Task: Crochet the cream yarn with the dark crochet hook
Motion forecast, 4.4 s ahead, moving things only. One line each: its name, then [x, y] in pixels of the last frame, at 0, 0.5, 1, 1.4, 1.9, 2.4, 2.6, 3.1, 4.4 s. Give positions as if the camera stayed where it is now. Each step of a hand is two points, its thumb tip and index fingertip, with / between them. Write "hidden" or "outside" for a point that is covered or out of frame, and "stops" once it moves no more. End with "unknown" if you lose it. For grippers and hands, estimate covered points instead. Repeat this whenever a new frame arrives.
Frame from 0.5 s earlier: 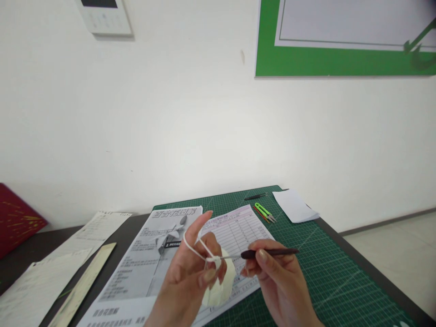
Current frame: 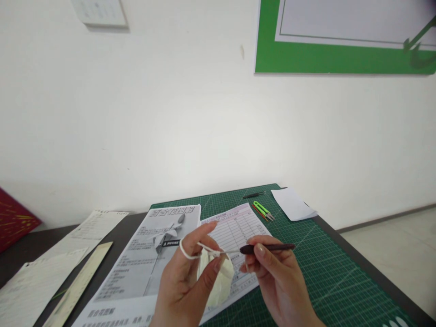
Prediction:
cream yarn crochet piece: [221, 256] [215, 262] [214, 266] [221, 265] [222, 264] [220, 261] [220, 261] [220, 259] [223, 264]
left hand: [221, 257]/[214, 227] [220, 261]/[210, 221] [222, 266]/[212, 222] [222, 270]/[226, 246] [217, 266]/[222, 237] [220, 263]/[216, 234] [220, 264]/[218, 236] [216, 262]/[213, 232] [222, 266]/[219, 231]

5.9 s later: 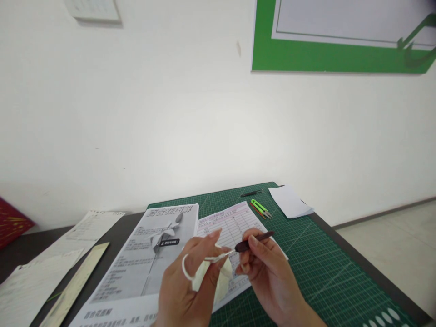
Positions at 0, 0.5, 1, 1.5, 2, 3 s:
cream yarn crochet piece: [221, 258] [220, 260] [219, 258] [220, 260] [220, 262] [212, 269]
left hand: [216, 262]/[217, 233] [213, 263]/[221, 241] [214, 265]/[207, 238] [217, 261]/[219, 227] [217, 265]/[233, 241] [220, 267]/[222, 232]
right hand: [251, 239]/[247, 239] [251, 237]/[248, 240] [248, 236]/[245, 239] [249, 234]/[248, 237] [248, 235]/[247, 239] [242, 237]/[240, 238]

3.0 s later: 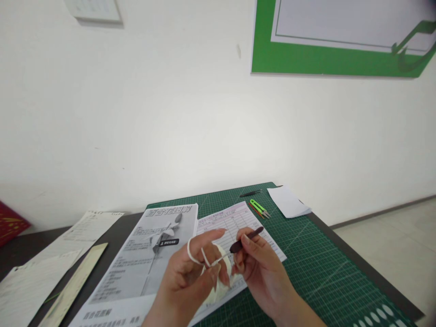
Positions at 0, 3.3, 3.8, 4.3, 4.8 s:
dark crochet hook: [238, 246] [252, 248] [245, 249] [255, 245] [254, 253]
cream yarn crochet piece: [213, 267] [211, 258] [214, 256] [218, 254] [224, 250]
left hand: [220, 265]/[222, 231] [203, 267]/[213, 271] unknown
right hand: [242, 236]/[240, 238] [258, 240]/[258, 247] [251, 233]/[253, 249] [264, 236]/[263, 244] [252, 256]/[249, 251]

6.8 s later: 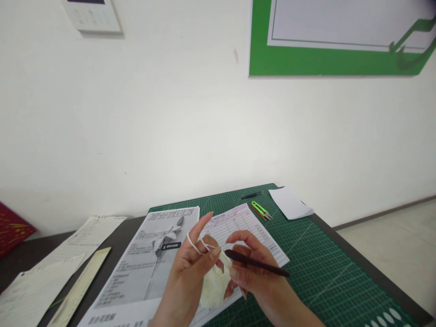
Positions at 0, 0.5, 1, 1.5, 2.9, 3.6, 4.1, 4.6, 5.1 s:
dark crochet hook: [245, 260] [248, 268] [248, 270] [247, 276] [243, 269] [240, 270] [243, 261] [245, 258] [251, 265]
cream yarn crochet piece: [224, 259] [222, 262] [224, 267] [220, 271] [209, 276] [212, 282] [227, 267] [225, 262] [229, 269]
left hand: [215, 247]/[205, 213] [213, 257]/[216, 221] [213, 262]/[214, 225] [206, 267]/[209, 223] [201, 273]/[206, 220] [206, 282]/[208, 222] [220, 267]/[215, 222] [223, 263]/[219, 220] [214, 263]/[213, 216]
right hand: [231, 271]/[230, 244] [240, 280]/[239, 281] [241, 283]/[240, 287] [238, 292]/[236, 296] [246, 277]/[242, 265] [244, 277]/[239, 267] [241, 266]/[234, 257] [232, 259]/[225, 254] [237, 271]/[234, 269]

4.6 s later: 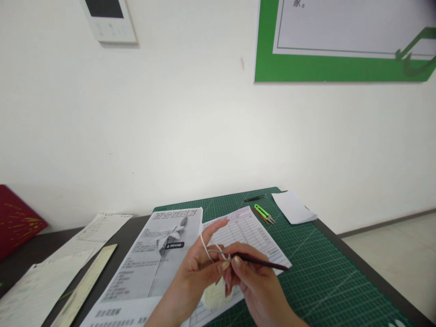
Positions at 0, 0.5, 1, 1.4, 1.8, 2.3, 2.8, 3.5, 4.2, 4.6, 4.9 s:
dark crochet hook: [248, 259] [254, 265] [265, 263] [262, 262] [256, 253] [254, 253] [259, 248] [260, 244] [258, 247] [255, 244] [250, 244]
cream yarn crochet piece: [228, 262] [233, 269] [246, 273] [241, 283] [241, 273] [241, 267] [244, 259] [248, 253] [238, 256] stops
left hand: [227, 263]/[223, 221] [218, 262]/[217, 217] [160, 222]/[162, 215] [196, 240]/[197, 231] [201, 233]/[211, 234] [224, 227]/[229, 266] [234, 270]/[237, 255] [231, 262]/[235, 258] [246, 273]/[244, 224] [243, 251]/[241, 227] [241, 249]/[242, 226]
right hand: [236, 259]/[229, 254] [240, 271]/[237, 269] [251, 274]/[245, 268] [243, 276]/[236, 277] [246, 267]/[240, 263] [247, 266]/[243, 265] [252, 260]/[250, 254] [255, 254]/[254, 253] [241, 257]/[241, 257] [237, 251]/[234, 247] [236, 248]/[231, 247]

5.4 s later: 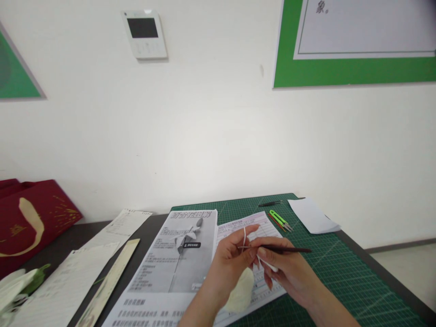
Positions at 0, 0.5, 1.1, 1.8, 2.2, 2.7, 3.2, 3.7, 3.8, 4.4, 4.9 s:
dark crochet hook: [274, 249] [276, 255] [266, 247] [277, 268] [267, 249] [266, 250] [270, 249] [272, 244] [272, 244] [267, 251] [269, 250]
cream yarn crochet piece: [258, 258] [254, 260] [247, 253] [250, 247] [250, 251] [250, 254] [252, 258] [252, 253] [253, 252] [250, 260] [251, 259]
left hand: [261, 250]/[259, 227] [254, 258]/[256, 228] [247, 250]/[246, 219] [248, 248]/[247, 220] [248, 251]/[248, 221] [244, 256]/[245, 221] [247, 261]/[246, 225] [250, 258]/[248, 232] [250, 257]/[249, 232] [246, 261]/[242, 213] [246, 262]/[244, 223]
right hand: [259, 251]/[252, 246] [258, 258]/[251, 253] [252, 259]/[247, 241] [260, 269]/[258, 239] [270, 249]/[267, 242] [270, 251]/[266, 243] [273, 245]/[274, 247] [276, 243]/[275, 241] [277, 242]/[276, 240] [272, 249]/[266, 244] [276, 250]/[271, 243]

